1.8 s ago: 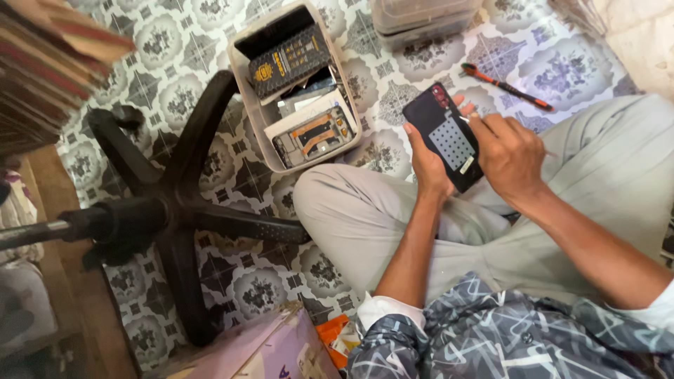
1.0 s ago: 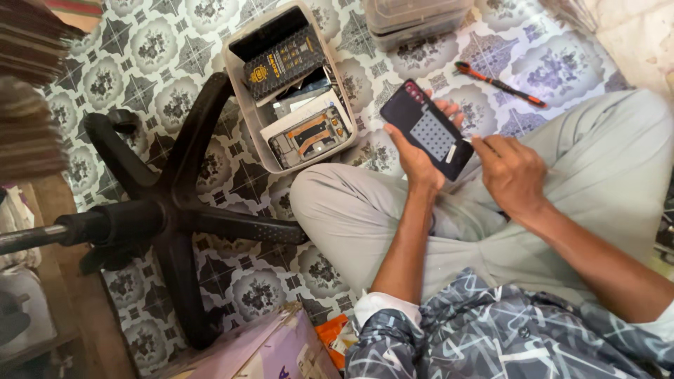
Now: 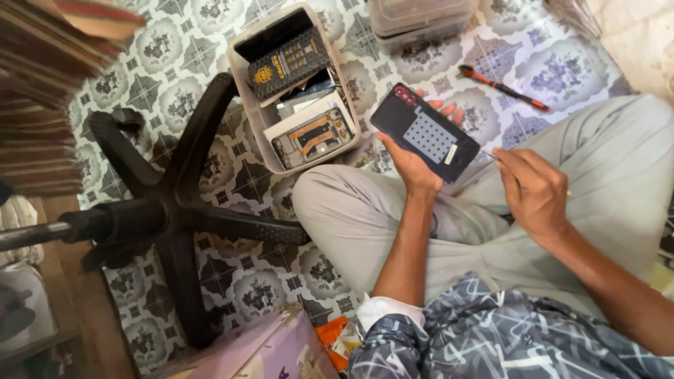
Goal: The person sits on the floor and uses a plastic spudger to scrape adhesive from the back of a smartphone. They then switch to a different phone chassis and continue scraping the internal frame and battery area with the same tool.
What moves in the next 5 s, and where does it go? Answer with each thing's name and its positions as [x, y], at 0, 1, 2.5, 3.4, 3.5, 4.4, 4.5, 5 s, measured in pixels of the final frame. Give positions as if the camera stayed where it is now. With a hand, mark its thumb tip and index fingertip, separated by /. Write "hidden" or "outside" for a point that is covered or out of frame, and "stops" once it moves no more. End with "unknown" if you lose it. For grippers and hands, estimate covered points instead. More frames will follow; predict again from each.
black smartphone with dotted gray patch: [425, 133] [420, 131] [420, 133] [426, 132] [427, 133] [430, 132] [437, 131] [441, 135]
thin metal scraping tool: [495, 158] [459, 175] [481, 156] [481, 146] [481, 146] [481, 151] [475, 133] [467, 125]
left hand: [375, 134]/[418, 92] [369, 138]/[411, 93] [369, 139]/[412, 98] [377, 136]/[422, 96] [377, 134]/[420, 95] [380, 128]/[428, 95] [391, 127]/[441, 97] [401, 127]/[449, 100]
right hand: [501, 160]/[499, 149] [482, 186]/[468, 172] [494, 165]/[484, 156] [495, 153]/[488, 146] [494, 152]/[487, 145] [491, 160]/[482, 144] [487, 151]/[477, 136] [480, 136]/[472, 128]

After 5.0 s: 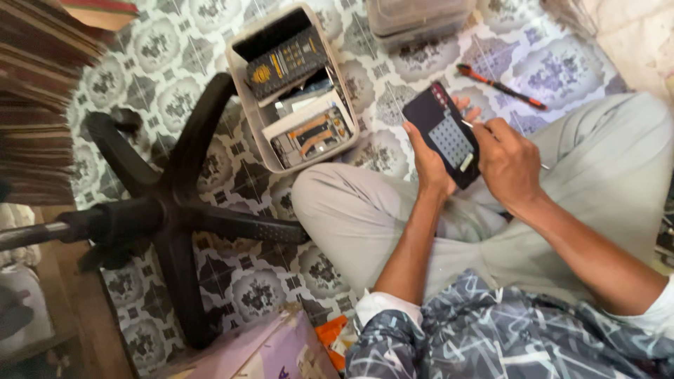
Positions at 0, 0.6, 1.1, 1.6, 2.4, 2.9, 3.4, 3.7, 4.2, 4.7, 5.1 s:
black smartphone with dotted gray patch: [445, 136] [463, 146] [468, 144] [463, 141] [458, 138] [465, 141] [461, 136] [458, 135] [449, 130] stops
thin metal scraping tool: [472, 125] [476, 105] [477, 95] [458, 104] [449, 115] [454, 129] [450, 127] [462, 163] [464, 186] [484, 190] [447, 155]
left hand: [405, 127]/[454, 101] [426, 126]/[469, 115] [430, 123]/[471, 112] [435, 125]/[469, 114] [435, 127]/[469, 116] [434, 129]/[476, 120] [430, 121]/[484, 118] [419, 119]/[473, 115] [406, 116]/[455, 96] [397, 119]/[445, 96] [404, 118]/[454, 97]
right hand: [484, 137]/[477, 128] [487, 110]/[479, 106] [488, 101]/[483, 99] [472, 113]/[466, 106] [465, 117]/[459, 117] [469, 131]/[459, 122] [472, 140]/[458, 125] [478, 172]/[466, 157] [485, 196]/[469, 181] [495, 195]/[487, 183] [465, 168]/[454, 153]

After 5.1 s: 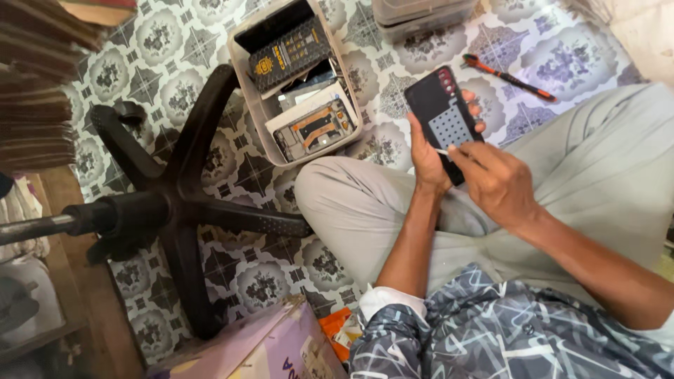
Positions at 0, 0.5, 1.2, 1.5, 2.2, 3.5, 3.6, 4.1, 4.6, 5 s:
black smartphone with dotted gray patch: [445, 124] [447, 124] [454, 125] [451, 126] [466, 138] [462, 128] [455, 128] [437, 126] [408, 125] [410, 121]
thin metal scraping tool: [447, 153] [436, 121] [443, 124] [439, 108] [469, 92] [489, 125] [490, 140] [480, 166] [549, 144] hidden
red patterned cloth: hidden hidden hidden hidden hidden hidden hidden [619, 25] [619, 25] [487, 66]
left hand: [403, 115]/[454, 93] [416, 118]/[469, 105] [421, 120]/[459, 95] [430, 125]/[469, 107] [433, 129]/[471, 112] [425, 119]/[467, 107] [417, 122]/[467, 101] [395, 123]/[441, 92] [363, 129]/[388, 90] [367, 124]/[397, 87]
right hand: [465, 166]/[454, 151] [453, 131]/[442, 117] [459, 127]/[449, 116] [456, 115]/[446, 101] [478, 101]/[471, 100] [500, 136]/[489, 120] [501, 154]/[491, 140] [499, 177]/[487, 159] [495, 128]/[486, 123] [470, 107]/[485, 65]

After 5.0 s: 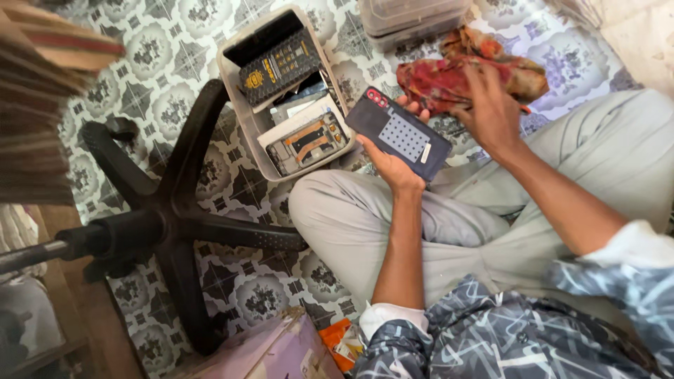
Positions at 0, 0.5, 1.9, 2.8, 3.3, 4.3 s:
black smartphone with dotted gray patch: [398, 134] [404, 133] [395, 134] [403, 140] [422, 134] [430, 146]
orange and black toothbrush: [523, 108] [523, 108] [475, 208] [473, 180] [452, 181] [452, 167]
red patterned cloth: [471, 78] [529, 40] [544, 62] stops
left hand: [355, 138]/[383, 100] [361, 134]/[386, 97] [351, 145]/[379, 103] [358, 145]/[405, 110] [381, 142]/[409, 104] [392, 137]/[435, 104]
right hand: [457, 115]/[470, 74] outside [495, 195]/[484, 177] [482, 182]/[474, 179] [469, 167]/[464, 151] [461, 156]/[455, 140]

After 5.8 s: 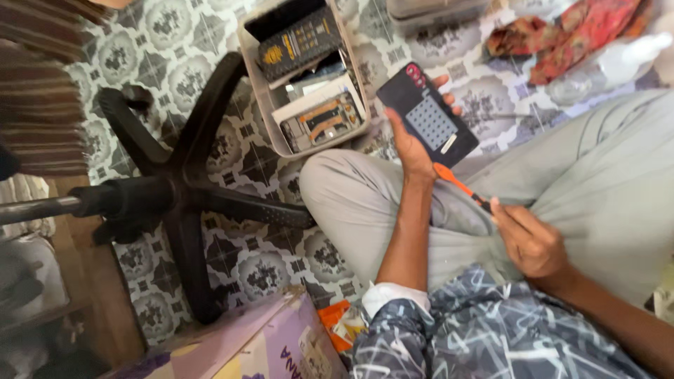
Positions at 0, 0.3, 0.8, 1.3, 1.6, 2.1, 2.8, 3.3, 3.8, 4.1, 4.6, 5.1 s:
black smartphone with dotted gray patch: [428, 117] [420, 119] [425, 126] [453, 129] [459, 130] [458, 133] [453, 128] [451, 130] [452, 124] [452, 124] [426, 123] [428, 119]
orange and black toothbrush: [479, 200] [481, 186] [509, 162] [486, 126] [496, 119] [487, 119] [457, 137] [463, 147] [472, 159] [476, 162] [496, 187] [493, 184]
left hand: [381, 114]/[418, 80] [377, 121]/[411, 86] [385, 123]/[412, 83] [413, 117]/[448, 85] [426, 116]/[462, 100] [416, 116]/[458, 101] [419, 119]/[458, 99] [399, 121]/[449, 88] [393, 118]/[446, 84] [400, 116]/[456, 86] [380, 121]/[411, 80] [379, 123]/[413, 83]
right hand: [500, 212]/[491, 192] [512, 200]/[504, 191] [520, 188]/[512, 172] [505, 153]/[504, 134] [511, 145]/[512, 126] [501, 139]/[499, 123] [487, 145]/[484, 131] [482, 162]/[478, 145] [493, 183]/[487, 158] [493, 186]/[490, 163] [513, 209]/[505, 192] [515, 198]/[511, 179]

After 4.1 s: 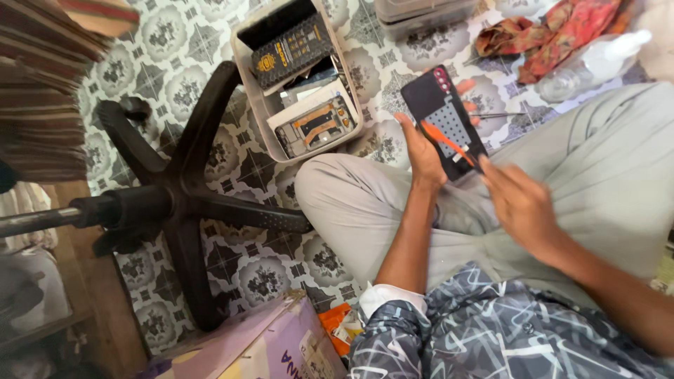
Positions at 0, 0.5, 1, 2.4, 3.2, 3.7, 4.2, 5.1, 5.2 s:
black smartphone with dotted gray patch: [444, 123] [419, 123] [421, 118] [437, 115] [455, 115] [440, 132] stops
orange and black toothbrush: [470, 160] [491, 185] [488, 182] [468, 143] [460, 144] [459, 145] [442, 156] [458, 124] [440, 142]
left hand: [392, 116]/[447, 85] [373, 122]/[403, 81] [372, 124]/[405, 83] [387, 117]/[436, 89] [382, 115]/[435, 79] [388, 117]/[428, 81] [384, 122]/[420, 83] [393, 121]/[427, 81] [390, 121]/[428, 81]
right hand: [487, 183]/[484, 160] [508, 206]/[499, 189] [510, 194]/[505, 176] [489, 165]/[482, 148] [478, 161]/[474, 143] [491, 154]/[487, 156] [474, 161]/[469, 155] [467, 152]/[461, 147] [470, 153]/[463, 150]

